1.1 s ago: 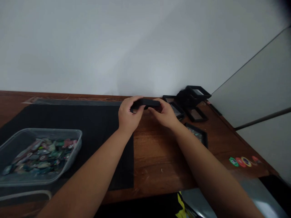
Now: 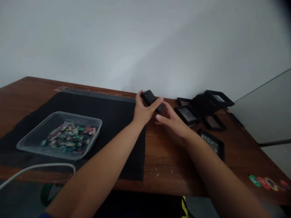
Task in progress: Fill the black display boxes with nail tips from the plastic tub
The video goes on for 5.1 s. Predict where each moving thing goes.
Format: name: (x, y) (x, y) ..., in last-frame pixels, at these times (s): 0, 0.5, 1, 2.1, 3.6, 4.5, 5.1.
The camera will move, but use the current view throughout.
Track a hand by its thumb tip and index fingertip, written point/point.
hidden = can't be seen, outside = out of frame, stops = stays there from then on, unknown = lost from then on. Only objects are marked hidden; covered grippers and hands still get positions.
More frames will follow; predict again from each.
black hinged display box with clear windows: (152, 101) (160, 109) (159, 108) (161, 109) (162, 111) (165, 116) (165, 116)
left hand: (163, 100)/(144, 90) (170, 106)/(158, 96) (165, 108)/(160, 98) (165, 104)/(161, 98) (162, 107)/(161, 106) (165, 120)/(162, 105) (165, 125)/(163, 107)
right hand: (155, 116)/(156, 99) (159, 116)/(156, 107) (162, 112)/(159, 106) (161, 111)/(160, 104) (162, 112)/(169, 120) (167, 121)/(169, 124) (167, 126)/(169, 127)

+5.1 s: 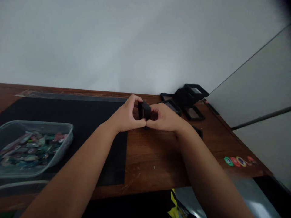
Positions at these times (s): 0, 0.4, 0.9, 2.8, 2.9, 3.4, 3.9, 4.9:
black hinged display box with clear windows: (145, 111) (145, 111) (150, 116) (147, 114) (146, 114) (146, 116) (149, 108) (148, 97)
right hand: (146, 122)/(149, 122) (146, 120)/(148, 120) (152, 121)/(156, 119) (149, 105)/(152, 105) (149, 104)/(150, 106) (150, 103)/(146, 106) (158, 96)/(155, 102) (171, 83)/(157, 90)

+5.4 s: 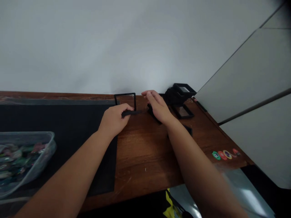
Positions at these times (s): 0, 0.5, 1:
left hand: (129, 114)/(134, 111) (136, 122)/(138, 120) (130, 110)/(130, 108)
right hand: (146, 91)/(141, 96) (138, 111)/(135, 103) (133, 121)/(132, 117)

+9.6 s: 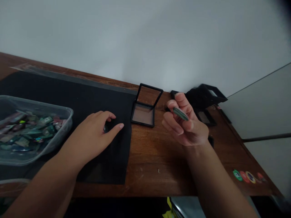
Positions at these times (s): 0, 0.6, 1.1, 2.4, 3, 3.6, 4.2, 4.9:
shiny silver-pink nail tip: (144, 118) (139, 125) (133, 137) (151, 125) (142, 111) (135, 113) (134, 112) (138, 113)
long green nail tip: (181, 114) (146, 121) hidden (135, 132) (91, 93) (98, 96) (102, 98) (101, 96)
left hand: (123, 124)/(116, 120) (139, 127)/(140, 132) (146, 142)/(143, 139) (136, 127)/(136, 132) (88, 85)/(97, 94) (95, 89)/(102, 98) (100, 93)/(108, 99) (101, 94)/(107, 98)
right hand: (183, 126)/(168, 98) (139, 137)/(147, 117) (136, 150)/(142, 133) (146, 135)/(160, 111) (141, 115)/(143, 104) (141, 112)/(140, 103) (134, 115)/(131, 109) (137, 115)/(143, 112)

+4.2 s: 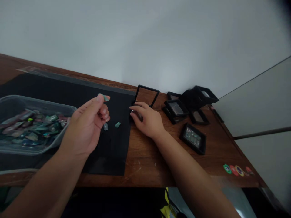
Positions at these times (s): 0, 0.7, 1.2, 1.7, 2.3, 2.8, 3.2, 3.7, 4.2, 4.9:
shiny silver-pink nail tip: (132, 111) (136, 112) (137, 110) (137, 110) (137, 109) stops
long green nail tip: (105, 97) (103, 96) (103, 96) (105, 97) (107, 104) (111, 107) (120, 113) (129, 119) (144, 105) (143, 107)
left hand: (102, 93)/(109, 98) (104, 94)/(109, 97) (103, 93)/(109, 97) (103, 95)/(108, 102) (103, 101)/(105, 108) (110, 103)/(111, 111) (122, 110)/(121, 118) (130, 119)/(128, 130) (133, 120)/(126, 125) (115, 119)/(115, 114)
right hand: (132, 114)/(129, 108) (136, 113)/(141, 111) (138, 112)/(140, 112) (140, 111)/(141, 108) (142, 113)/(140, 108) (140, 111)/(141, 105) (139, 109)/(142, 105) (126, 129)/(126, 118) (139, 110)/(141, 102) (140, 111)/(142, 107)

